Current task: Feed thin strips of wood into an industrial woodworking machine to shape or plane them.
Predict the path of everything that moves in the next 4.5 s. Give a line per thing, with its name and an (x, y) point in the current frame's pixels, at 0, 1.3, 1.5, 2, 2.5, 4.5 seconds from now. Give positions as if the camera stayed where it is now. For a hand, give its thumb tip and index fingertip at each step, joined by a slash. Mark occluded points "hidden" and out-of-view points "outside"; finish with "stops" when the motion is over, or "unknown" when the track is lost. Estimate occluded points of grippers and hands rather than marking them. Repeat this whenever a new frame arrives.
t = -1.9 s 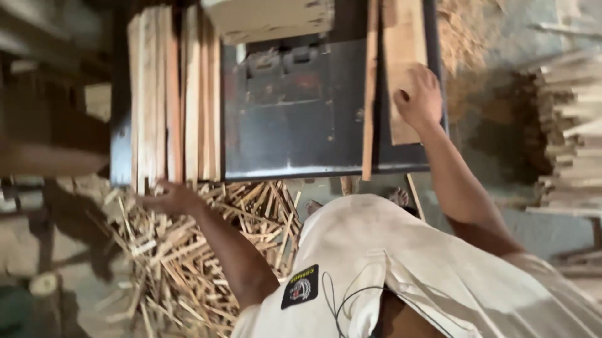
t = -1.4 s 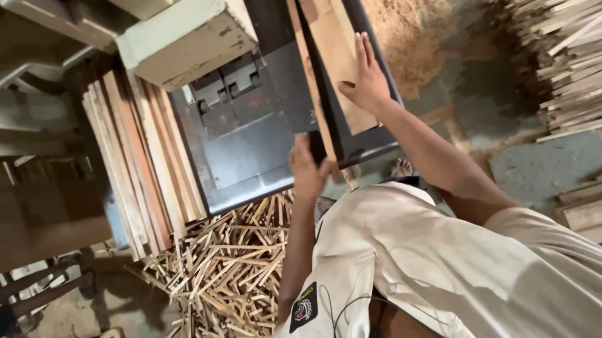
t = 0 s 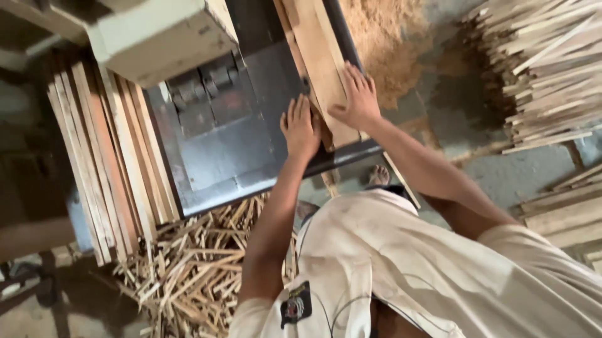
narrow brown strip with a dark knot: (299, 61) (322, 105) (313, 105) (321, 91) stops
wide wooden plank: (320, 56) (342, 109) (333, 108) (325, 80) stops
left hand: (315, 117)/(305, 98) (350, 169)/(333, 137) (344, 169)/(326, 139) (349, 170)/(334, 141) (348, 160)/(334, 134) (330, 163)/(322, 156)
right hand: (330, 109)/(346, 68) (364, 144)/(367, 121) (357, 141)/(357, 119) (366, 170)/(369, 142) (368, 157)/(365, 138) (359, 160)/(366, 140)

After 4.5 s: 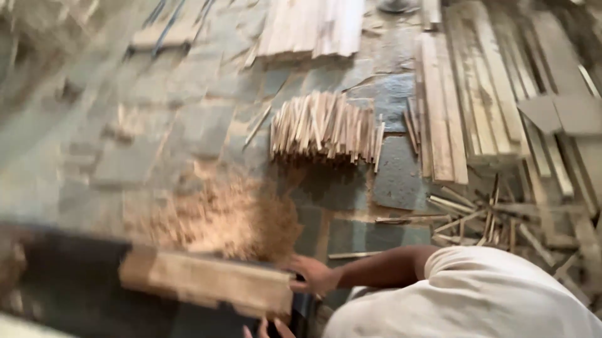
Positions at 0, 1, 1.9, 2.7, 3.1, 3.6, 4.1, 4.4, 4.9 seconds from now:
pale wooden strip with a saw slit: hidden outside outside (268, 226) (287, 211) (299, 197) (296, 194) stops
left hand: (271, 312)/(260, 315) outside outside outside/(246, 334) (273, 334)/(252, 319) (281, 331)/(260, 323) (297, 330)/(273, 321) (296, 332)/(248, 333) (280, 325)/(246, 326)
right hand: (289, 282)/(279, 263) (255, 248)/(246, 231) outside (270, 222)/(266, 216) (289, 210)/(286, 206) (297, 210)/(294, 207) (293, 209)/(293, 205) (290, 207)/(289, 203) (294, 203)/(290, 199)

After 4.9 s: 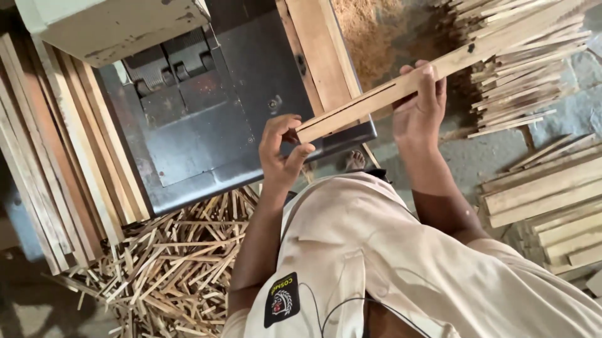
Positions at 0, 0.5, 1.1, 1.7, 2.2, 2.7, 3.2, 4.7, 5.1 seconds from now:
pale wooden strip with a saw slit: (450, 62) (452, 67) (478, 92) (500, 122) (497, 146) (444, 118) (481, 121) (492, 130) (490, 132)
brown strip with a long black mark: hidden (158, 89) (158, 89) (158, 89) (158, 89) (158, 89) (200, 180) (297, 86) (297, 86)
reddish-brown wooden strip: hidden (144, 93) (144, 93) (144, 93) (144, 93) (144, 93) (189, 172) (214, 121) (102, 178)
left hand: (316, 146)/(293, 119) (316, 146)/(295, 122) (307, 151)/(292, 130) (313, 140)/(306, 125) (300, 147)/(299, 134) (249, 161)/(204, 142) (250, 228)/(225, 219) (225, 184)/(213, 175) (124, 215)/(117, 215)
right hand: (429, 72)/(429, 65) (425, 75)/(426, 70) (519, 75)/(506, 52) (577, 113)/(533, 113) (568, 141)/(524, 141) (544, 110)/(507, 106) (586, 126)/(560, 105) (538, 123)/(518, 118) (539, 123)/(516, 120)

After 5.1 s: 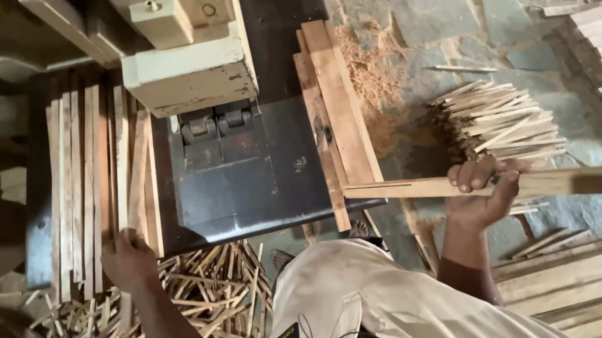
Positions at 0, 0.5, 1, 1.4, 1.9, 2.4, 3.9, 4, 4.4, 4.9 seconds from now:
pale wooden strip with a saw slit: (484, 184) (499, 210) (521, 214) (527, 214) (517, 204) (467, 189) (508, 203) (471, 174) (379, 116) (309, 102)
wide wooden plank: (339, 105) (339, 105) (339, 105) (339, 105) (339, 105) (339, 105) (339, 105) (339, 105) (339, 105) (359, 109)
reddish-brown wooden strip: (135, 192) (142, 200) (142, 200) (142, 200) (142, 200) (142, 200) (129, 178) (128, 190) stops
left hand: (139, 235)/(132, 233) (370, 209)/(359, 176) (372, 183)/(370, 170) (368, 186)/(362, 170) (353, 186)/(351, 167) (297, 195)/(273, 166) (141, 214)/(120, 218) (217, 198)/(194, 189) (330, 211)/(331, 215) (315, 168)/(320, 172)
right hand: (521, 178)/(503, 175) (560, 212)/(535, 202) (601, 231)/(573, 217) outside/(582, 220) (596, 216)/(567, 206) (569, 190)/(543, 183) (565, 187)/(540, 196) (541, 143)/(522, 148) (381, 104)/(371, 109) (355, 134)/(370, 102)

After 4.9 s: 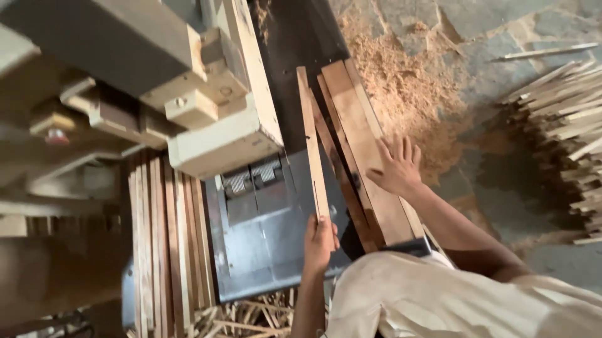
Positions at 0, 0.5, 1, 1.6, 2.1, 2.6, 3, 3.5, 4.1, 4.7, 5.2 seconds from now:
pale wooden strip with a saw slit: (312, 150) (289, 6) hidden hidden hidden hidden hidden hidden hidden hidden hidden
wide wooden plank: (365, 150) (377, 126) (374, 144) (369, 149) (361, 147) stops
pale narrow wooden strip: hidden hidden hidden hidden (229, 227) (229, 227) (245, 213) (274, 242) (295, 234) (262, 255) (167, 272)
left hand: (323, 215)/(331, 217) (302, 45)/(309, 58) (349, 182)/(325, 168) (364, 203)/(342, 175) (380, 270)/(356, 227) (379, 264)/(361, 227) (285, 226)/(255, 217) (278, 280)/(274, 264) (311, 259)/(304, 246) (295, 273)/(294, 259) (207, 288)/(203, 283)
right hand: (367, 172)/(379, 138) (376, 176)/(388, 138) (377, 174)/(383, 140) (373, 170)/(382, 136) (391, 228)/(403, 197) (395, 231)/(403, 209) (395, 231)/(402, 208) (395, 228)/(402, 205) (392, 224)/(397, 203) (389, 220)/(391, 200) (387, 218)/(390, 199)

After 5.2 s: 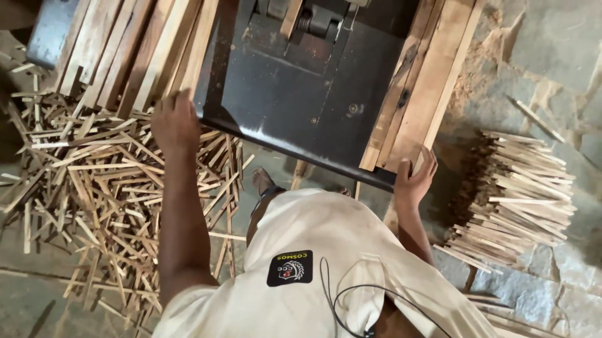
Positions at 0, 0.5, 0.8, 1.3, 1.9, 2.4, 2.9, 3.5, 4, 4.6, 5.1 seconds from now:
tan knotty wooden strip: (293, 17) (293, 17) (293, 17) (274, 55) (184, 55) (179, 39) stops
very thin wooden offcut: hidden hidden hidden hidden (281, 63) (281, 63) (262, 135) hidden hidden hidden hidden
light split wooden strip: hidden hidden hidden hidden hidden hidden (291, 10) (291, 28) (271, 59) (242, 126) (191, 57)
left hand: (189, 99)/(187, 90) (191, 53)/(187, 46) (268, 78)/(244, 49) (255, 130)/(243, 117) (162, 120)/(158, 118) (218, 86)/(198, 69) (222, 186)/(218, 184) (279, 76)/(256, 46) (255, 130)/(242, 119) (214, 214)/(196, 199) (184, 150)/(171, 152)

